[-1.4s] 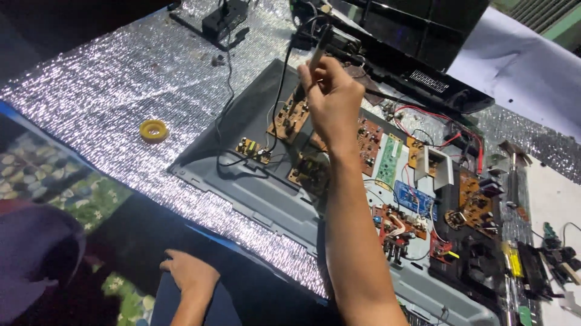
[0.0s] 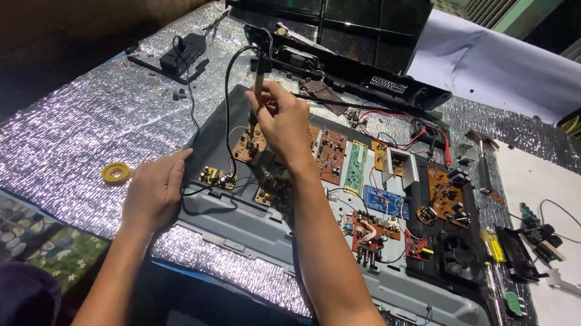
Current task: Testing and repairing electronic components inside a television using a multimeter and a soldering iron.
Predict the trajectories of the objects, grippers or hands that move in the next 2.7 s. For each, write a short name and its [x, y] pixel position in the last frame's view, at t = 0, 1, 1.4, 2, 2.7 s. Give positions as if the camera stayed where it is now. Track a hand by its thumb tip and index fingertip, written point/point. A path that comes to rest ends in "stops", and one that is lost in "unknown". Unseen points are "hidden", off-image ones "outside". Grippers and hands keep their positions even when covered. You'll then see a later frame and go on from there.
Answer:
left hand: [182, 164]/[191, 149] [168, 159]/[169, 148] [171, 158]/[180, 170] [169, 157]/[179, 170] [168, 158]/[174, 175]

